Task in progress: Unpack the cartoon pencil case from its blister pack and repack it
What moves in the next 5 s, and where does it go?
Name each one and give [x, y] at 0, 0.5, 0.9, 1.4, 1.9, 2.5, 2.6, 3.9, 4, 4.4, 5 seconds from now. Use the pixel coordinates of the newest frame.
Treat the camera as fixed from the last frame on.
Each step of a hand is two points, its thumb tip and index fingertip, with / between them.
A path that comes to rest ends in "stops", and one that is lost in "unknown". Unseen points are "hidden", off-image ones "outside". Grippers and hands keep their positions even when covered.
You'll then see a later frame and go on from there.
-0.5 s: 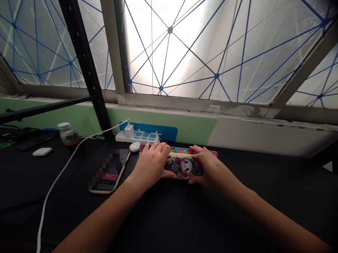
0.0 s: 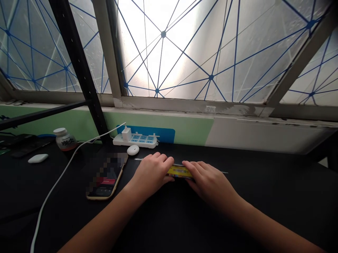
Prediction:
green cartoon pencil case: [178, 171] hidden hidden hidden [169, 172] [172, 163] [176, 161] [184, 163] [184, 163] [188, 157] [195, 200]
colorful cartoon backing card: [181, 165] [178, 169] [187, 172] [203, 173] [217, 178] [265, 180] [248, 207] [195, 202] stops
clear plastic blister tray: [180, 170] [176, 170] [173, 169] [169, 169] [166, 170] [178, 166] [181, 164] [191, 171] stops
left hand: [171, 179]/[170, 167] [175, 188]/[170, 155] [180, 192]/[172, 155] [184, 172]/[177, 149] [178, 176]/[171, 156] [168, 165]/[164, 152] [172, 163]/[168, 153] [176, 165]/[173, 153] [175, 163]/[171, 150] [169, 162]/[168, 149] [166, 216]/[164, 183]
right hand: [189, 176]/[183, 166] [181, 191]/[176, 167] [201, 198]/[191, 170] [181, 195]/[175, 165] [206, 190]/[194, 172] [242, 176]/[221, 164] [221, 202]/[194, 189] [193, 170]/[193, 157] [193, 170]/[194, 157] [209, 165]/[206, 158] [228, 234]/[215, 198]

